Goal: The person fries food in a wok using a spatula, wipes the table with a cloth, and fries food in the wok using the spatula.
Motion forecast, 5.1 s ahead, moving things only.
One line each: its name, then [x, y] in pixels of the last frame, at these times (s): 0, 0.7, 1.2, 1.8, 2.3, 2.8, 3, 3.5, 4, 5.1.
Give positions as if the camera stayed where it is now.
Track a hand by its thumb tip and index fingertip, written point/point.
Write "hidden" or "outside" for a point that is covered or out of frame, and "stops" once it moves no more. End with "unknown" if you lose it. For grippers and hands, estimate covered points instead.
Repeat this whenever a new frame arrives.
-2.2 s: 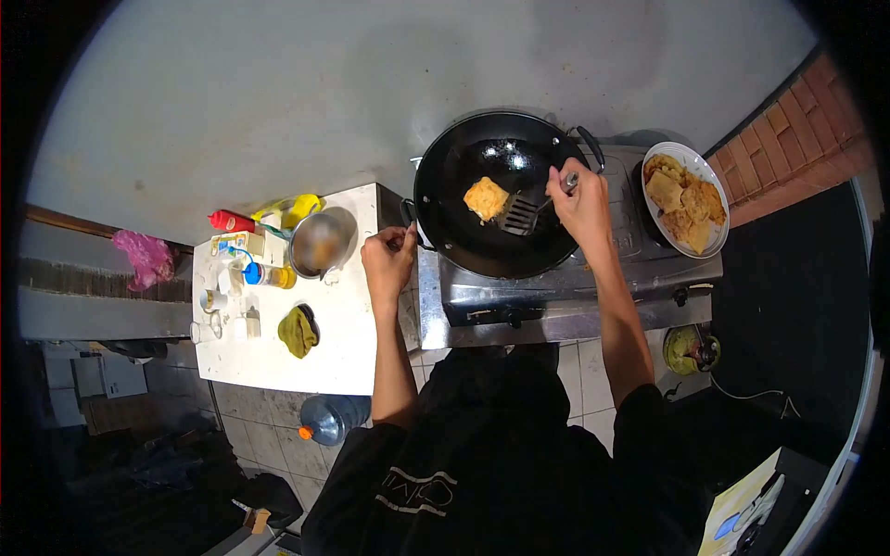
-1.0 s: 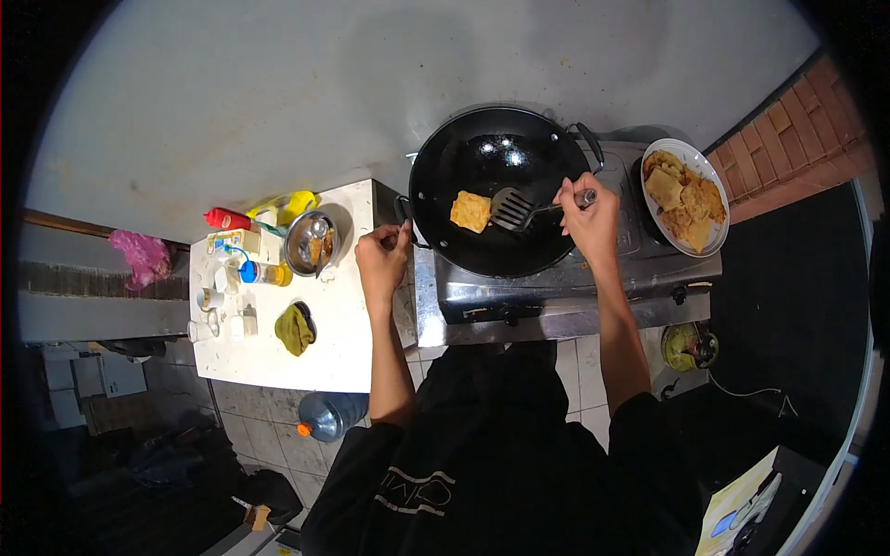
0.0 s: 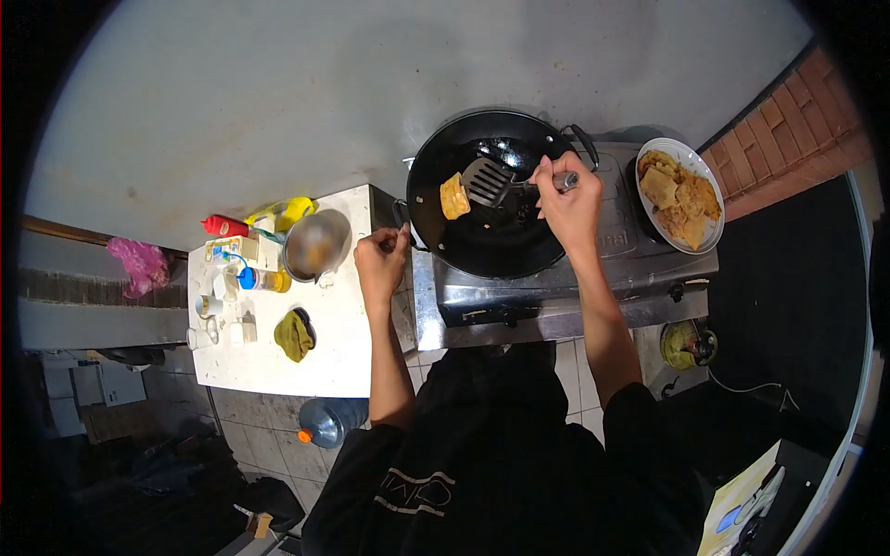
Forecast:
black slotted spatula: [501, 185] [490, 187] [480, 196] [541, 199] [509, 210] stops
square golden fritter: [453, 196] [448, 198] [455, 205] [490, 203] stops
right hand: [541, 162]/[548, 183] [515, 182]/[529, 197] [489, 211]/[507, 217] [575, 191]/[580, 206] [545, 192]/[554, 213] [551, 197]/[558, 216] [550, 199]/[558, 216] [546, 202]/[557, 220] [555, 202]/[560, 219] [552, 193]/[562, 211]

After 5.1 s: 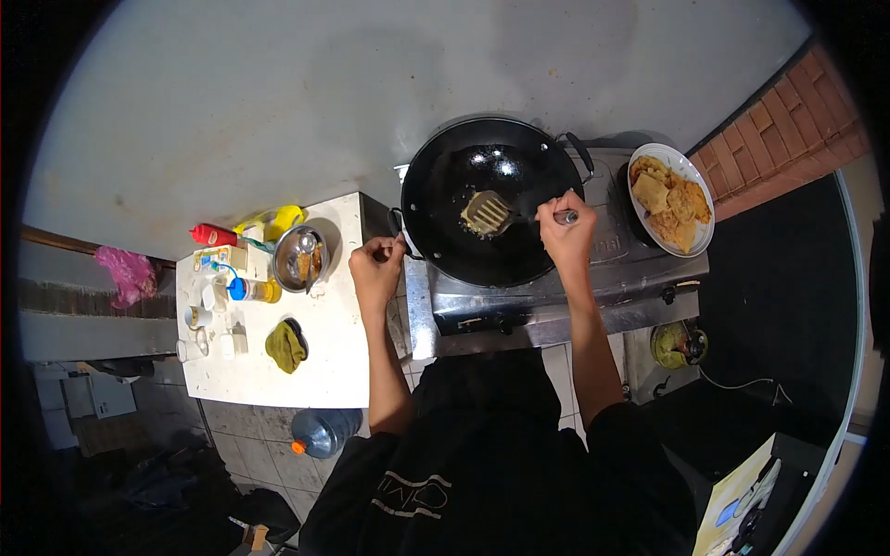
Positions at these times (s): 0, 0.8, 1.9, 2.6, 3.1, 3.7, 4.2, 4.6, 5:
black slotted spatula: [502, 214] [522, 200] [508, 210] [514, 209] [518, 207] [517, 212] [517, 209] [509, 213] [510, 215]
right hand: [548, 201]/[558, 219] [571, 187]/[562, 209] [542, 197]/[550, 213] unknown

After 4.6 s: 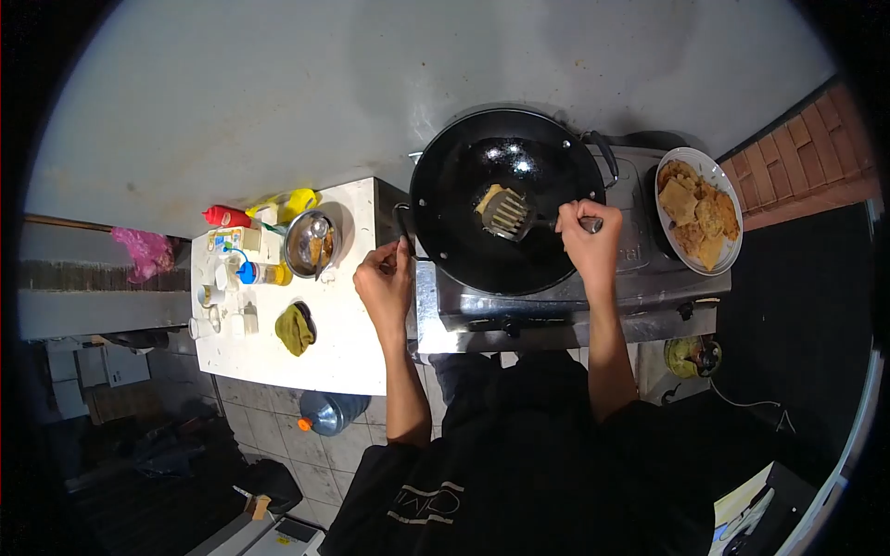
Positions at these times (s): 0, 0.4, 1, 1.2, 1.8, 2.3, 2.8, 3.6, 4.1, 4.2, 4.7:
black slotted spatula: [521, 218] [522, 219] [533, 215] [534, 217] [529, 218] [535, 210] [542, 209] [535, 225] stops
right hand: [565, 206]/[569, 229] [569, 209]/[569, 231] [576, 199]/[578, 219] [571, 201]/[576, 221] [570, 203]/[575, 223] [569, 201]/[576, 221] [563, 232]/[578, 245] [575, 214]/[583, 238] [567, 208]/[572, 223] [566, 206]/[571, 222] [575, 201]/[579, 226]

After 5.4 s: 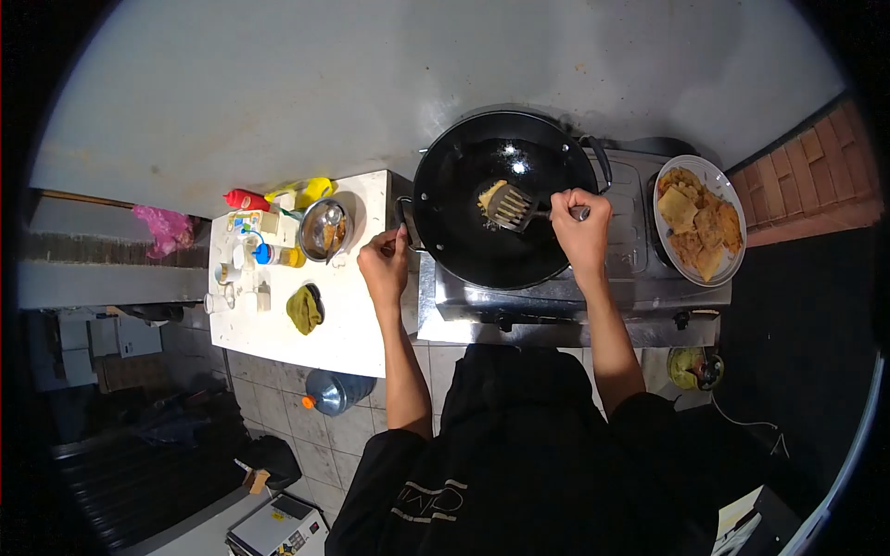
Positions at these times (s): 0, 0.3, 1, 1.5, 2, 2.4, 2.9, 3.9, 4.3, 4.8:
black slotted spatula: [524, 211] [517, 212] [514, 221] [517, 221] [515, 221] [516, 226] [513, 225] [512, 223] stops
right hand: [558, 196]/[566, 213] [557, 196]/[562, 211] [563, 208]/[567, 231] [565, 207]/[568, 226] [565, 203]/[568, 224] [563, 203]/[567, 226] [560, 201]/[566, 225] [560, 201]/[571, 223] [569, 202]/[576, 224] [566, 208]/[569, 233]

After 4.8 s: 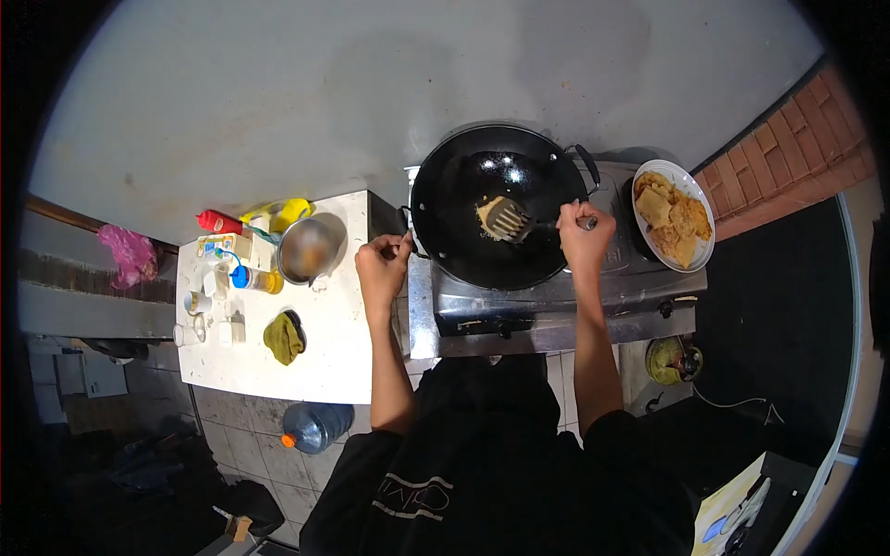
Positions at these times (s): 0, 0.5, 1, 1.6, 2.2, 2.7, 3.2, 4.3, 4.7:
black slotted spatula: [523, 222] [511, 220] [511, 220] [511, 219] [525, 218] [542, 202] [519, 224] [518, 207] [507, 202]
right hand: [565, 207]/[570, 229] [554, 208]/[558, 228] [554, 207]/[560, 224] [555, 203]/[559, 220] [560, 208]/[566, 229] [556, 189]/[568, 207] [558, 199]/[559, 226] [528, 200]/[537, 216] [508, 209]/[518, 221]

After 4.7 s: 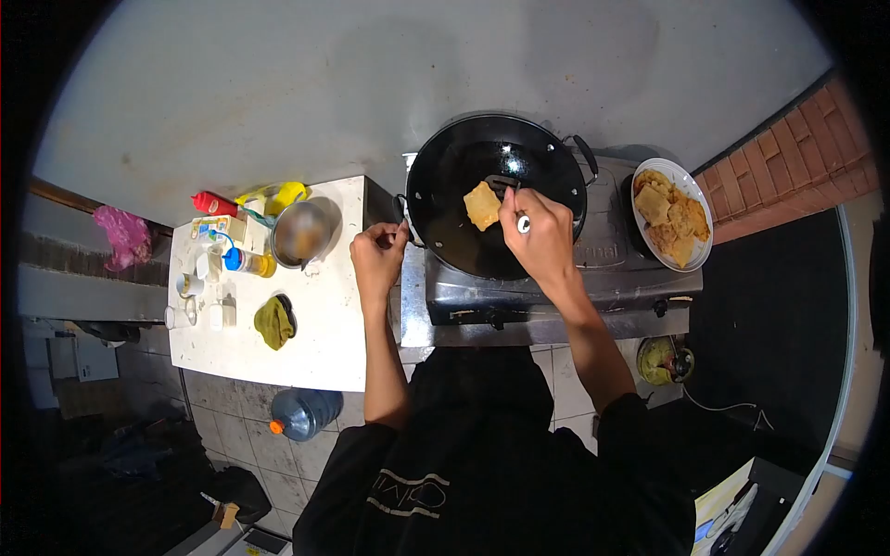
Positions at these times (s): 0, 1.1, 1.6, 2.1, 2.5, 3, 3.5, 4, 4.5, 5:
black slotted spatula: [505, 189] [511, 218] [511, 219] [506, 204] [510, 200] [511, 201] [513, 200] [513, 199] [531, 188] [514, 202]
left hand: [406, 224]/[397, 231] [405, 225]/[398, 234] [407, 224]/[399, 234] [406, 226]/[400, 234] [405, 227]/[399, 235] [403, 227]/[397, 235] [403, 227]/[397, 236] [403, 228]/[397, 235] [387, 216]/[388, 234] [391, 221]/[391, 238]
right hand: [506, 195]/[515, 209] [529, 226]/[537, 241] [568, 201]/[560, 223] [554, 195]/[554, 214] [549, 195]/[556, 213] [553, 191]/[561, 207] [552, 185]/[560, 202] [551, 182]/[561, 197] [584, 165]/[584, 189] [555, 180]/[561, 200]

